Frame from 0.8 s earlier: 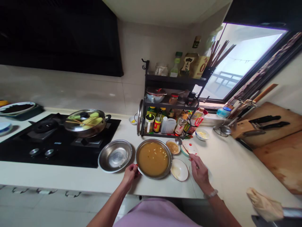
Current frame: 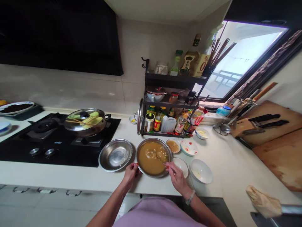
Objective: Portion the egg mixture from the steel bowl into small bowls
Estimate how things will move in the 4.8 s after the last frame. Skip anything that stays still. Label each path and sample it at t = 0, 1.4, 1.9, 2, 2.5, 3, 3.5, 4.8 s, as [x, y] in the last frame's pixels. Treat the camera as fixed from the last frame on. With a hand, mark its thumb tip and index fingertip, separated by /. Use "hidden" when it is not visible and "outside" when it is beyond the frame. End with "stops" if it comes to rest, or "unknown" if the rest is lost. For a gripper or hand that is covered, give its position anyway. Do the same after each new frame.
long-handled metal ladle: [163, 162] [190, 154] [189, 151] [189, 152] [171, 164] [179, 160] [195, 153] [171, 164]
right hand: [169, 169]/[164, 165] [202, 156]/[201, 156] [196, 157]/[194, 154] [194, 160]/[192, 155] [180, 167]/[176, 165] [192, 159]/[192, 160] [210, 156]/[210, 158] [179, 167]/[177, 165]

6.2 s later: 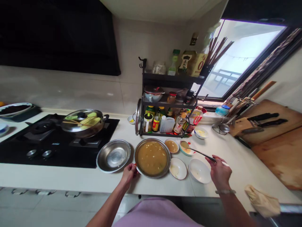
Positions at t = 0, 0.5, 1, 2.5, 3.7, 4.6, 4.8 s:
long-handled metal ladle: [202, 153] [201, 150] [174, 160] [190, 153] [185, 156] [172, 161] [174, 160]
right hand: [214, 155]/[215, 158] [205, 160]/[203, 155] [185, 164]/[182, 162] [204, 155]/[203, 157] [196, 161]/[193, 158] [185, 162]/[182, 161] [187, 161]/[184, 160]

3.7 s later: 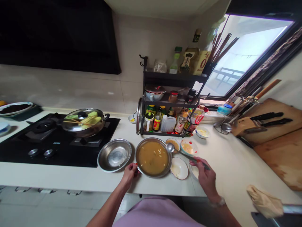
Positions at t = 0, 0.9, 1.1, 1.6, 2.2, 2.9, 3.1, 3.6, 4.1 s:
long-handled metal ladle: [186, 156] [174, 161] [176, 160] [177, 161] [196, 152] [203, 152] [197, 150] [166, 163] [168, 165]
right hand: [198, 161]/[195, 158] [187, 162]/[184, 161] [188, 161]/[185, 160] [191, 161]/[190, 162] [209, 154]/[210, 157] [208, 158]/[206, 155] [202, 160]/[200, 156] [174, 171]/[170, 168] [176, 166]/[173, 164]

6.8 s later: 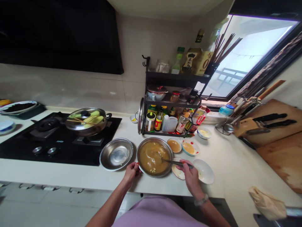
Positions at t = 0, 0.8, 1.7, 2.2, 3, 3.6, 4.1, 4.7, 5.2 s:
long-handled metal ladle: [174, 162] [182, 159] [205, 152] [177, 158] [177, 163] [190, 162] [207, 155] [197, 158] [173, 163]
right hand: [183, 162]/[181, 161] [196, 160]/[196, 160] [211, 159]/[209, 156] [186, 164]/[182, 160] [188, 162]/[186, 162] [201, 160]/[199, 160] [222, 157]/[221, 158] [206, 168]/[201, 163] [179, 164]/[175, 162]

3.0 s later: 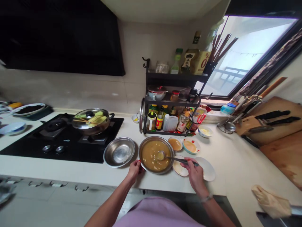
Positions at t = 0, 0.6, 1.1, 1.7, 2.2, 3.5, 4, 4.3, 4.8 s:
long-handled metal ladle: [177, 160] [190, 158] [207, 152] [196, 154] [173, 160] [207, 149] [211, 151] [193, 155] [173, 160]
right hand: [188, 158]/[185, 158] [201, 156]/[198, 156] [221, 153]/[220, 154] [205, 163]/[200, 158] [179, 160]/[175, 158] [220, 151]/[219, 151] [217, 162]/[213, 158] [204, 161]/[200, 157] [181, 159]/[177, 158]

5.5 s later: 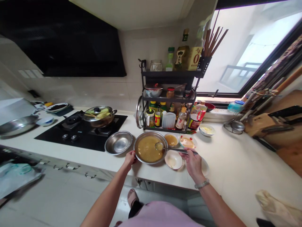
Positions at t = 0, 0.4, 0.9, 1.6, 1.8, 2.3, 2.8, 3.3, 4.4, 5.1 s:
long-handled metal ladle: [176, 149] [193, 145] [202, 145] [166, 149] [163, 151] [172, 149] [187, 146] [203, 146] [165, 152] [175, 149]
right hand: [186, 149]/[187, 149] [206, 146]/[207, 148] [209, 153]/[206, 149] [171, 155]/[167, 153] [171, 152]/[168, 151] [181, 149]/[181, 148] [200, 147]/[200, 148] [212, 151]/[209, 148] [173, 150]/[171, 150] [186, 148]/[186, 148]

